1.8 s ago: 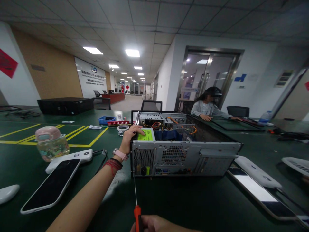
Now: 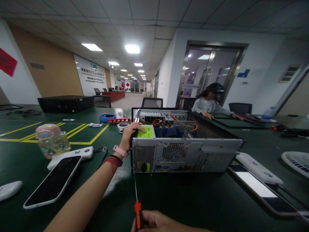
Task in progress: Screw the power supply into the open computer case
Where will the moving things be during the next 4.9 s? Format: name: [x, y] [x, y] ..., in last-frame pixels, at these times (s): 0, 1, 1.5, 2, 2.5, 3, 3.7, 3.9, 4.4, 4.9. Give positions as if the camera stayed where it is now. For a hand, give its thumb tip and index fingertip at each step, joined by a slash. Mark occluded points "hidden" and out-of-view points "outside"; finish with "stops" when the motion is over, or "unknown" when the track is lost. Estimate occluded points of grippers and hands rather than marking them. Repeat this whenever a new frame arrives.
right hand: outside/[131, 231] outside/[130, 227] outside/[123, 231] outside outside outside outside outside outside outside

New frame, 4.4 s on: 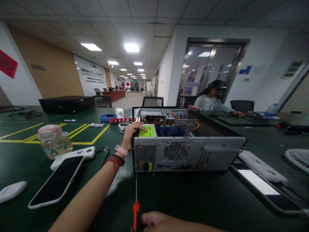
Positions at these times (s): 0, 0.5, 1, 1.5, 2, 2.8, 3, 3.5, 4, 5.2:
right hand: outside outside outside outside/[131, 228] outside/[123, 231] outside/[129, 230] outside/[127, 229] outside/[130, 231] outside/[127, 231] outside/[125, 230]

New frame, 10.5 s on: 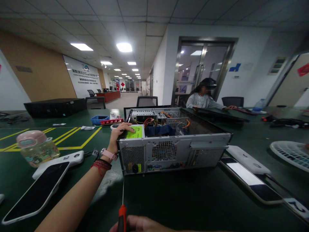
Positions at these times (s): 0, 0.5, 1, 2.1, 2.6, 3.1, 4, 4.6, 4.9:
orange and black screwdriver: hidden hidden [124, 208] hidden hidden hidden [147, 203] [149, 206] [149, 206]

